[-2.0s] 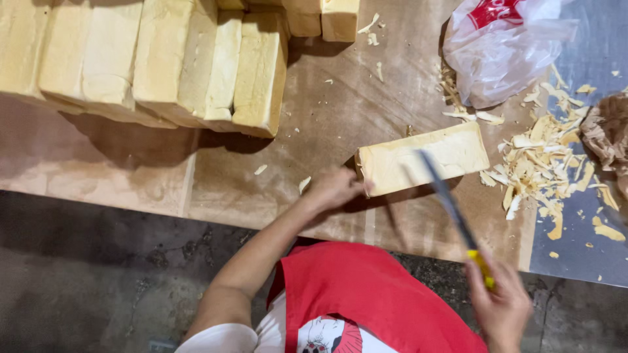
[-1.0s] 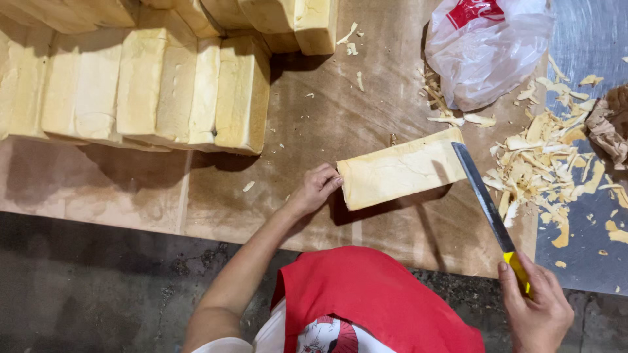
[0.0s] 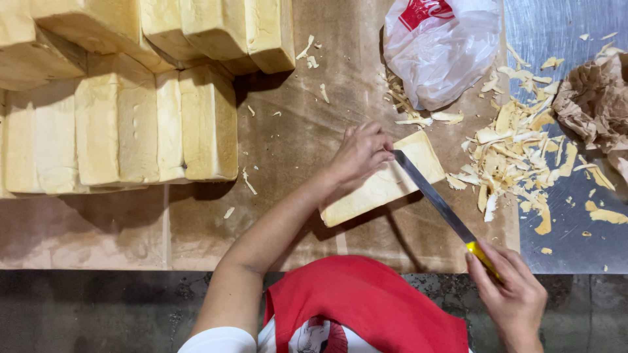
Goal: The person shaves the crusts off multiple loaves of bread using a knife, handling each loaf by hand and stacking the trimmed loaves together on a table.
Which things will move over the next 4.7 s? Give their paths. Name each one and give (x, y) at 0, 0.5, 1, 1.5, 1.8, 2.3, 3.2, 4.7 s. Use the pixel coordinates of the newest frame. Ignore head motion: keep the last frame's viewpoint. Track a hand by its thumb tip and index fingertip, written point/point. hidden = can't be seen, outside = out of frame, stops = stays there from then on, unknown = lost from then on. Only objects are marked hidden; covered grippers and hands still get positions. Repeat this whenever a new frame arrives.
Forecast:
long knife with yellow and green handle: (447, 213) (475, 247) (457, 180) (381, 216) (376, 220) (393, 228) (420, 234) (384, 229)
pale yellow bread loaf: (385, 179) (379, 164) (377, 202) (375, 194) (376, 192) (364, 175) (394, 198) (413, 185)
left hand: (389, 157)/(390, 150) (406, 203)/(396, 128) (372, 243)/(346, 171) (371, 236)/(344, 167) (369, 232)/(346, 165) (366, 214)/(319, 141) (381, 237)/(375, 172) (353, 237)/(353, 211)
right hand: (471, 257)/(482, 240) (473, 285)/(489, 274) (425, 226)/(421, 197) (422, 269)/(432, 253) (424, 279)/(432, 262) (382, 255)/(395, 225) (447, 280)/(460, 261) (402, 266)/(405, 250)

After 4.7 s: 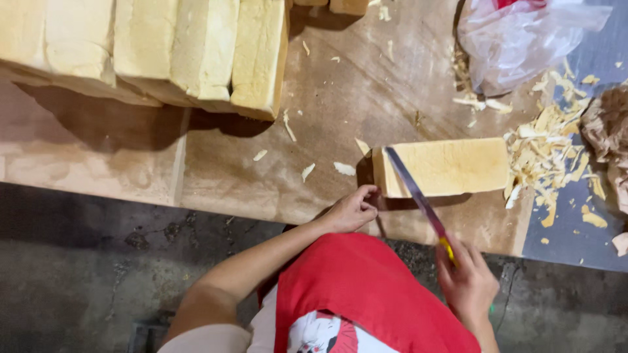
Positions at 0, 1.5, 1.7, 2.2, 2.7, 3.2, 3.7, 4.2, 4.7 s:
long knife with yellow and green handle: (425, 206) (513, 233) (486, 226) (479, 216) (529, 149) (452, 124) (420, 214) (425, 223) (468, 208)
left hand: (376, 213)/(375, 188) (375, 179)/(374, 180) (360, 152)/(365, 134) (419, 165)/(431, 156) (374, 162)/(369, 161) (423, 234)/(423, 227) (378, 212)/(382, 206) (376, 213)/(381, 207) (398, 201)/(389, 190)
right hand: (438, 243)/(447, 228) (522, 282)/(538, 272) (507, 273)/(520, 258) (496, 258)/(508, 241) (503, 178)/(495, 176) (473, 169)/(483, 144) (437, 237)/(440, 219) (442, 255)/(445, 239) (477, 253)/(487, 239)

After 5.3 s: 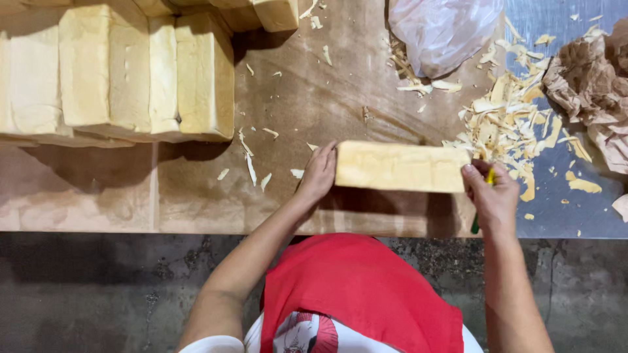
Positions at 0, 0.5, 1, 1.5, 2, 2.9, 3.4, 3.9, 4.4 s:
long knife with yellow and green handle: (491, 162) (501, 169) (507, 219) (506, 199) (507, 138) (504, 147) (520, 134) (438, 176) (343, 138)
pale yellow bread loaf: (401, 167) (405, 162) (410, 162) (410, 162) (410, 162) (406, 164) (412, 164) (284, 187) (98, 185)
left hand: (333, 153)/(333, 140) (351, 183)/(348, 150) (453, 157)/(461, 149) (328, 119)/(331, 126) (312, 141)/(314, 152) (345, 152)/(334, 137) (364, 157)/(352, 124) (256, 243)/(212, 173) (51, 215)/(20, 179)
right hand: (471, 170)/(473, 164) (506, 221)/(520, 208) (524, 258)/(538, 246) (475, 221)/(492, 195) (484, 181)/(496, 171) (473, 169)/(477, 160) (492, 174)/(489, 166) (430, 183)/(428, 170) (349, 169)/(350, 161)

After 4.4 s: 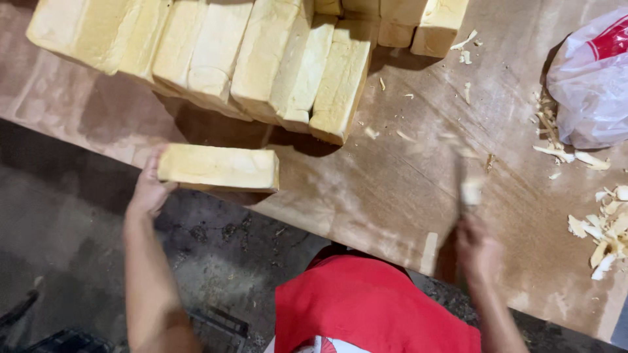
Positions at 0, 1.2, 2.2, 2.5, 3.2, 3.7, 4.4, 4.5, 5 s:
long knife with yellow and green handle: (462, 196) outside (591, 221) (579, 214) (577, 239) outside (545, 262) (554, 272) outside
pale yellow bread loaf: (218, 168) (250, 161) stops
golden bread loaf: (402, 10) (487, 31) (559, 189) (561, 180) (565, 186) (503, 210) (514, 208) (517, 205) (558, 202)
left hand: (179, 183)/(169, 145) (516, 71)/outside (565, 235)/(567, 161) (568, 225)/(566, 152) (578, 229)/(588, 157) (503, 269)/(588, 199) (522, 257)/(538, 172) (525, 257)/(542, 174) (493, 223)/(488, 176)
right hand: (460, 229)/(462, 220) (584, 221)/(585, 206) (599, 274)/(623, 260) (590, 269)/(613, 252) (579, 285)/(596, 265) (579, 223)/(578, 207) (567, 308)/(584, 292) (575, 314)/(591, 300) outside

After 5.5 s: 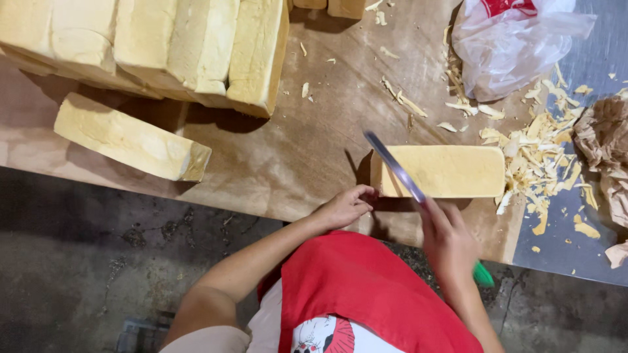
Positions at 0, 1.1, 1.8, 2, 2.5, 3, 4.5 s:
long knife with yellow and green handle: (409, 184) (494, 261) (496, 261) (516, 246) (520, 230) (536, 210) (507, 188)
golden bread loaf: (439, 172) (439, 172) (439, 172) (439, 172) (445, 174) (472, 187) (478, 174)
left hand: (370, 207)/(376, 194) (370, 154)/(377, 143) (448, 200)/(442, 194) (422, 117)/(414, 127) (444, 164)/(452, 123) (451, 219)/(459, 135) (454, 204)/(460, 129)
right hand: (423, 213)/(427, 199) (512, 304)/(522, 287) (522, 304)/(530, 284) (526, 288)/(542, 272) (494, 251)/(506, 238) (524, 228)/(537, 201) (506, 230)/(522, 214)

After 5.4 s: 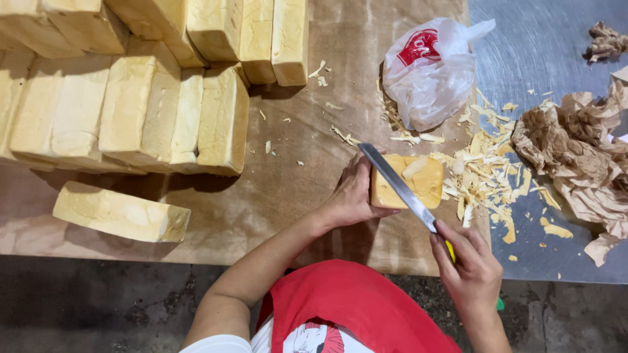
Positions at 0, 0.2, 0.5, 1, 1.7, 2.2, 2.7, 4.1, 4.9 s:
long knife with yellow and green handle: (412, 201) (408, 200) (422, 221) (484, 192) (440, 155) (409, 206) (408, 215) (398, 192) (316, 199)
golden bread loaf: (406, 181) (406, 182) (406, 180) (410, 174) (392, 191) (398, 200) (403, 185) (320, 124) (326, 168)
left hand: (397, 212)/(381, 149) (397, 213)/(381, 149) (396, 210)/(383, 147) (392, 192)/(372, 137) (383, 221)/(370, 148) (387, 223)/(377, 169) (393, 212)/(381, 154) (323, 132)/(295, 56) (290, 202)/(300, 198)
right hand: (434, 235)/(441, 218) (436, 242)/(442, 227) (443, 253)/(448, 235) (437, 228)/(440, 215) (429, 194)/(447, 165) (434, 245)/(439, 226) (436, 254)/(440, 236) (421, 218)/(417, 210) (332, 222)/(332, 209)

